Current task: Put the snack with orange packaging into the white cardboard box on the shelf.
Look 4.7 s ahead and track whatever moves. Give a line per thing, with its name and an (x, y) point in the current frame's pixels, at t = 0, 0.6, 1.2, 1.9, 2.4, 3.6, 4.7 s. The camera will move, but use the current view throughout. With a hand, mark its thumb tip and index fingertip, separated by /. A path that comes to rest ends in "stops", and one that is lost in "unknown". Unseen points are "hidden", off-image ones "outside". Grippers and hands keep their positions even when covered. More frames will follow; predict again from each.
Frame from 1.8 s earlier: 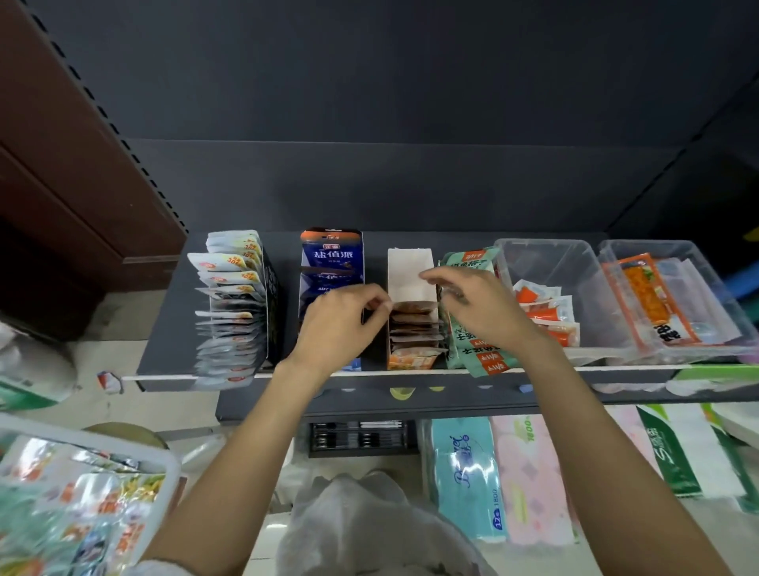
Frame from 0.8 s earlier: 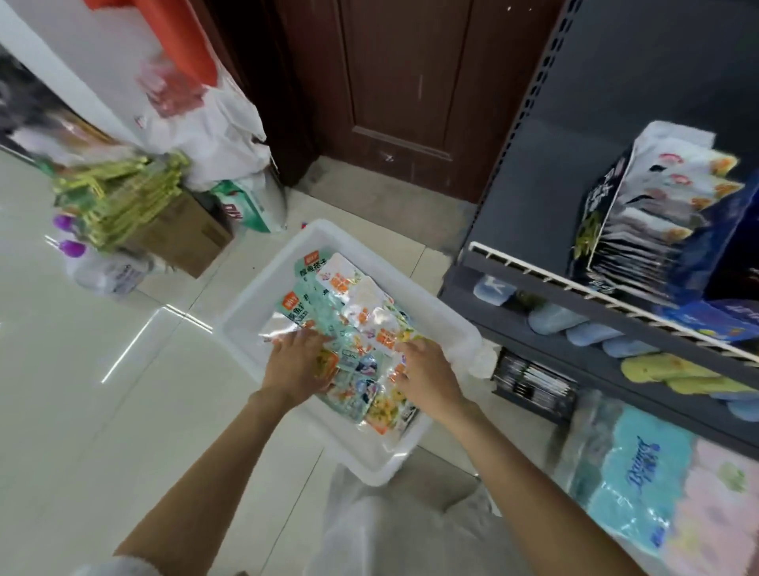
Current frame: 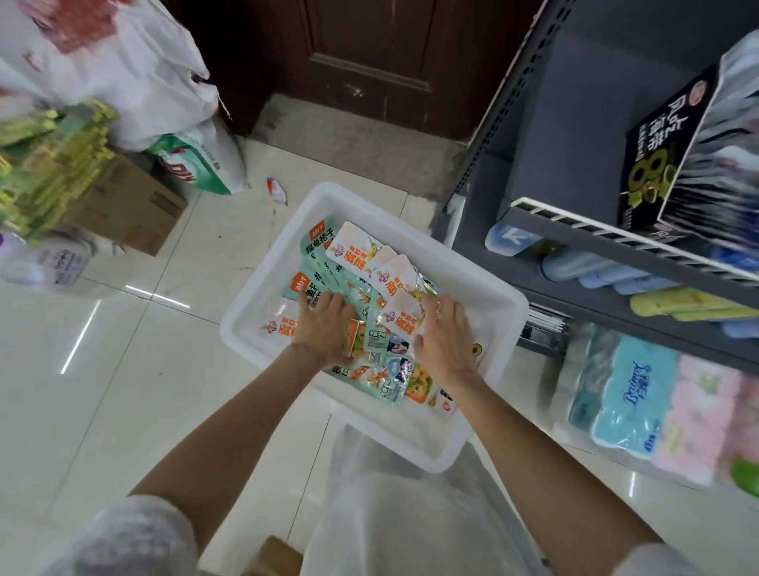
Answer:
light green snack packet: hidden hidden (449, 288) (531, 284) outside outside outside
orange and white snack packet: hidden hidden (364, 279) (468, 254) outside outside outside
left hand: (360, 359)/(355, 305) (358, 341)/(356, 318) (375, 272)/(369, 264) (515, 282)/(503, 248) outside outside outside
right hand: (411, 333)/(419, 295) (391, 353)/(385, 320) (483, 302)/(479, 300) (554, 342)/(543, 302) outside outside outside

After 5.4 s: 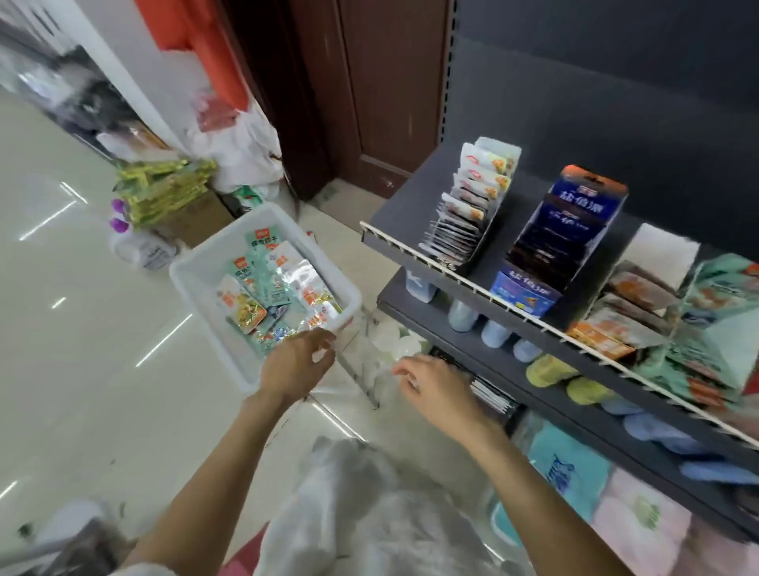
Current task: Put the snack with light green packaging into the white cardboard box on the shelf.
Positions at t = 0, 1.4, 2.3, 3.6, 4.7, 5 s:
orange and white snack packet: (241, 305) (262, 269) (528, 304) (643, 287) hidden hidden
orange and white snack packet: hidden (293, 285) (754, 395) (681, 251) hidden hidden
left hand: (331, 349)/(334, 340) (250, 244)/(252, 242) (544, 286)/(542, 276) (655, 278)/(651, 278) (255, 297)/(256, 280) (266, 281)/(253, 261)
right hand: (403, 372)/(392, 366) (305, 279)/(311, 281) (752, 421)/outside (694, 245)/(679, 236) (302, 302)/(298, 292) (310, 303)/(323, 287)

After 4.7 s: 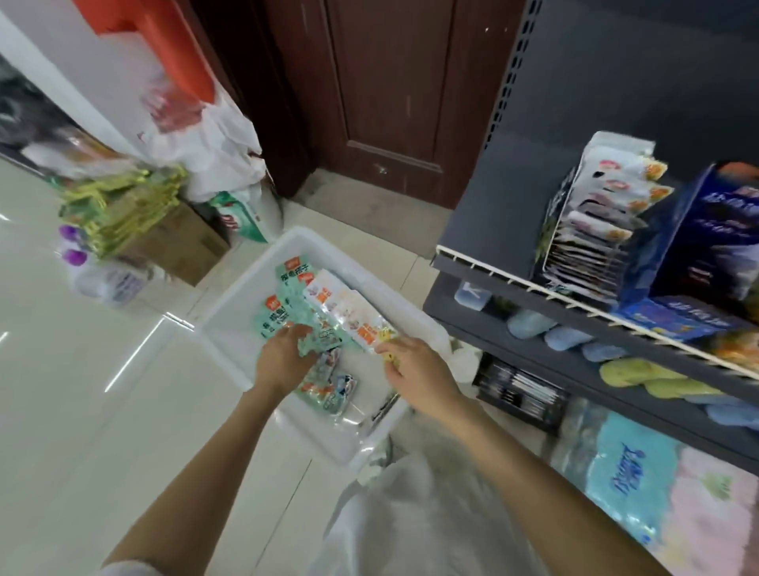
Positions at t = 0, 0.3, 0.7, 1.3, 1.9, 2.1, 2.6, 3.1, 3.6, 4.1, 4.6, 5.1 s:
light green snack packet: (279, 318) (279, 318) (282, 323) (293, 322) (307, 311) (347, 310) (563, 351) outside outside outside hidden hidden
orange and white snack packet: hidden (368, 328) (358, 339) (364, 340) (380, 344) (419, 329) (709, 438) outside outside outside outside outside
left hand: (316, 353)/(309, 331) (315, 327)/(289, 302) (331, 335)/(293, 294) (268, 334)/(262, 315) (287, 326)/(284, 312) (341, 335)/(333, 294) (601, 360)/(601, 348) outside outside outside outside outside
right hand: (389, 359)/(376, 344) (375, 346)/(384, 323) (362, 352)/(380, 327) (363, 331)/(367, 324) (379, 341)/(379, 328) (417, 329)/(427, 313) (714, 432)/(725, 415) outside outside outside outside outside

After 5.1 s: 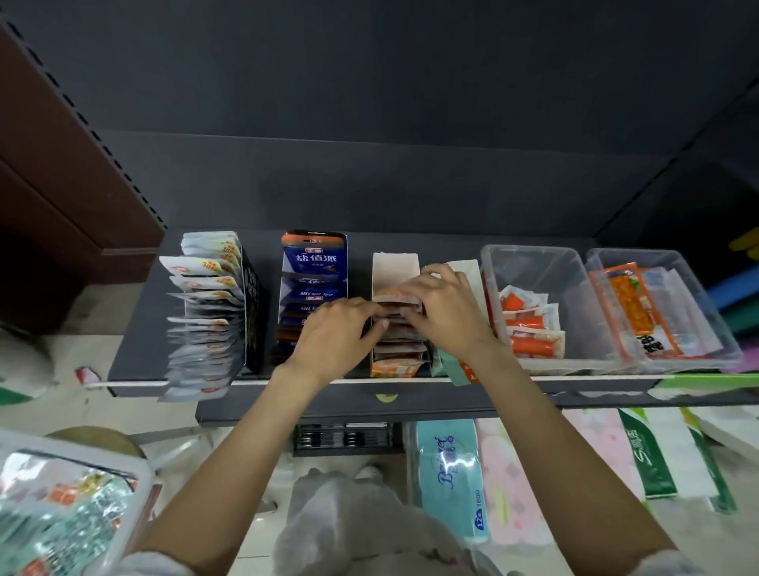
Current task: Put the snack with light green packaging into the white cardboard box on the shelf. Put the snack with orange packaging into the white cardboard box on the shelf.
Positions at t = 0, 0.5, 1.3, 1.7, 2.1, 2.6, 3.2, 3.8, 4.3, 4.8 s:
orange and white snack packet: (397, 298) (380, 331) hidden hidden hidden hidden hidden hidden hidden hidden
orange and white snack packet: hidden hidden (1, 511) (1, 511) outside (2, 529) (320, 455) (394, 245) (400, 273) (397, 277)
light green snack packet: hidden hidden (50, 558) (46, 544) outside (91, 534) (445, 525) (557, 395) (539, 339) (537, 280)
left hand: (386, 316)/(387, 304) (201, 505)/(211, 488) outside (37, 553)/(30, 523) outside outside (311, 469)/(314, 464) (392, 249)/(388, 233) (389, 251)/(390, 246) (452, 322)/(438, 307)
right hand: (407, 306)/(399, 289) (270, 501)/(263, 489) (59, 536)/(65, 474) (59, 534)/(83, 470) (3, 519)/(13, 517) (119, 524)/(131, 496) (467, 487)/(467, 459) (558, 361)/(540, 351) (553, 326)/(558, 311) (571, 265)/(578, 259)

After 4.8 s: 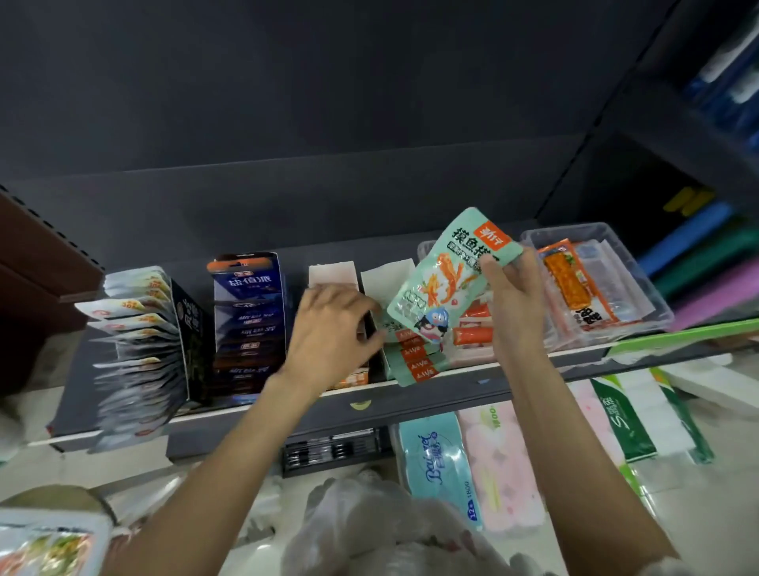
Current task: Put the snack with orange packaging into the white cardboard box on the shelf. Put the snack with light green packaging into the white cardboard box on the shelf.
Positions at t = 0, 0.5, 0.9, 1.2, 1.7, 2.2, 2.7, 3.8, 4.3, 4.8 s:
light green snack packet: (453, 274) (410, 286) (397, 305) (397, 302) (395, 347) hidden hidden hidden hidden hidden
left hand: (383, 327)/(371, 314) (406, 335)/(396, 315) (389, 319)/(377, 331) (395, 316)/(389, 311) (290, 416)/(294, 427) outside outside outside outside outside
right hand: (485, 254)/(491, 248) (439, 263)/(440, 259) (415, 294)/(409, 290) (417, 297)/(406, 285) (407, 401)/(390, 382) outside outside outside outside outside

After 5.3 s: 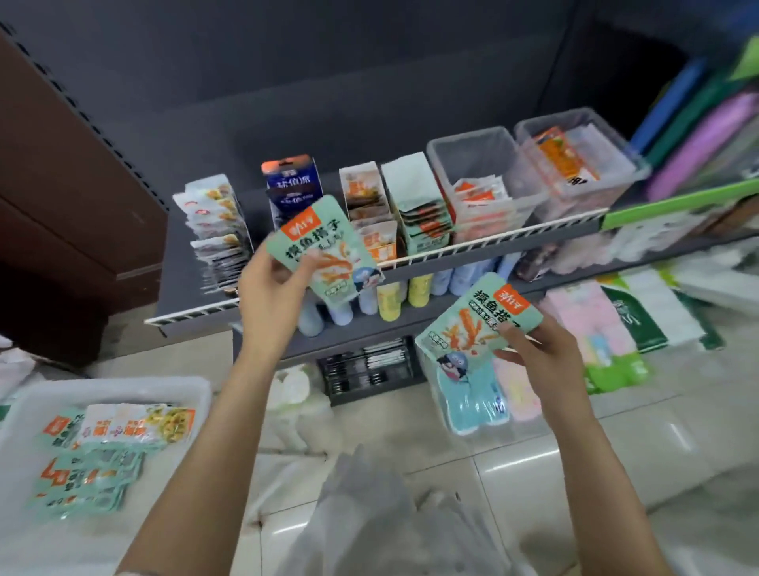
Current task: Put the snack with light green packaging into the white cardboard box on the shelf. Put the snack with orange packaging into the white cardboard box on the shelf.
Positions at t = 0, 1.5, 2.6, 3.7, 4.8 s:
light green snack packet: (478, 327) (406, 164) (408, 190) hidden hidden
light green snack packet: (325, 252) (417, 206) (417, 206) hidden hidden
orange and white snack packet: hidden hidden hidden (97, 424) (119, 443)
orange and white snack packet: (152, 424) (152, 424) (152, 424) (147, 421) (167, 465)
left hand: (315, 249)/(310, 241) (381, 157)/(392, 148) (347, 333)/(348, 329) (89, 464)/(57, 454) (110, 452)/(107, 446)
right hand: (501, 327)/(500, 315) (423, 149)/(416, 144) (366, 306)/(360, 309) (128, 454)/(124, 416) (138, 455)/(155, 429)

